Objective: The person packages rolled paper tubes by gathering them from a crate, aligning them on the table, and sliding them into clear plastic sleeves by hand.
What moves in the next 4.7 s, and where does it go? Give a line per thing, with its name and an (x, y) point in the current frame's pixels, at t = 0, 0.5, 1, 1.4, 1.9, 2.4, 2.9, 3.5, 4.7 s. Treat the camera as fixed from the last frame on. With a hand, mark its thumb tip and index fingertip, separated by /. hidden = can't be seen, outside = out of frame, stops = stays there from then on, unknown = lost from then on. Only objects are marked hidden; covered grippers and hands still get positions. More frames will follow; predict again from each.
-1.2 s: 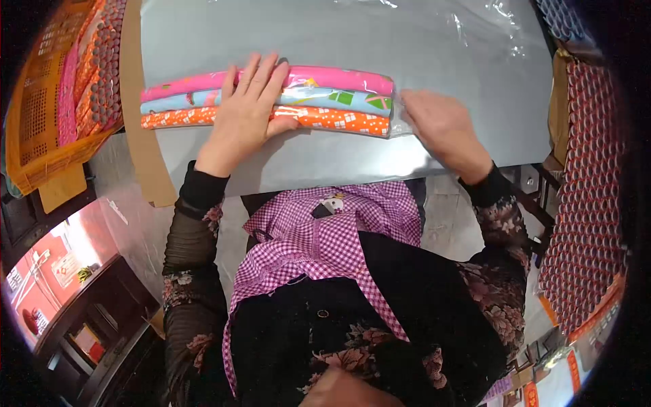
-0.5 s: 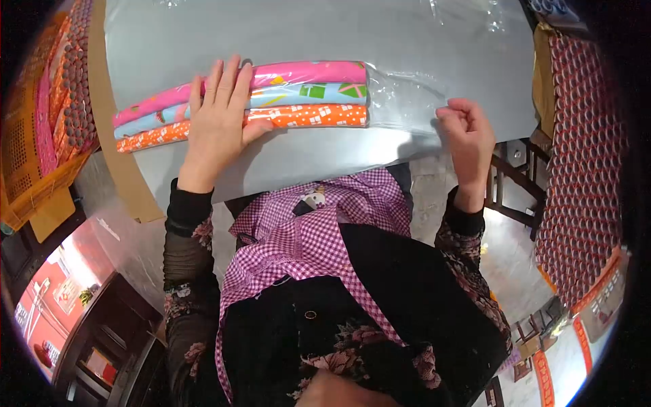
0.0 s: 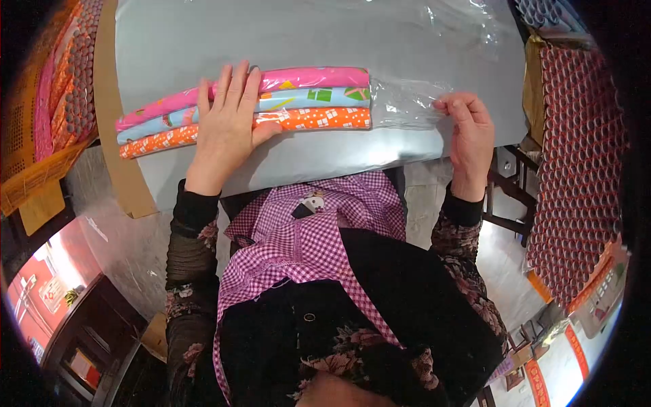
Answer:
three patterned paper rolls in a clear plastic sleeve: (246, 103) (230, 105) (215, 108) (216, 106) (212, 108) (224, 105) (228, 107) (219, 109) (226, 106)
right hand: (451, 100)/(444, 96) (400, 110)/(396, 103) (377, 97)/(377, 104) (380, 93)/(380, 101) (373, 87)/(384, 94) (375, 89)/(370, 96) (374, 75)/(378, 84) (374, 70)/(380, 80) (386, 101)/(389, 110)

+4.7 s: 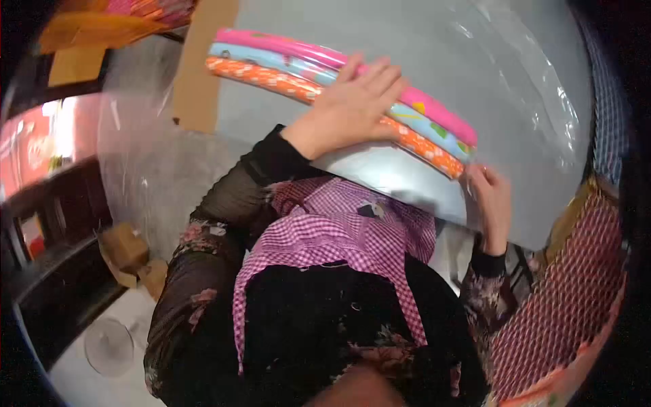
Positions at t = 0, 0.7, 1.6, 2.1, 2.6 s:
left hand: (393, 128)/(398, 78) (397, 137)/(404, 83) (394, 129)/(402, 77) (391, 122)/(399, 73) (263, 55)/(261, 29)
right hand: (469, 169)/(465, 175) (458, 169)/(458, 178) (516, 180)/(509, 177) (397, 122)/(419, 92) (404, 122)/(426, 96)

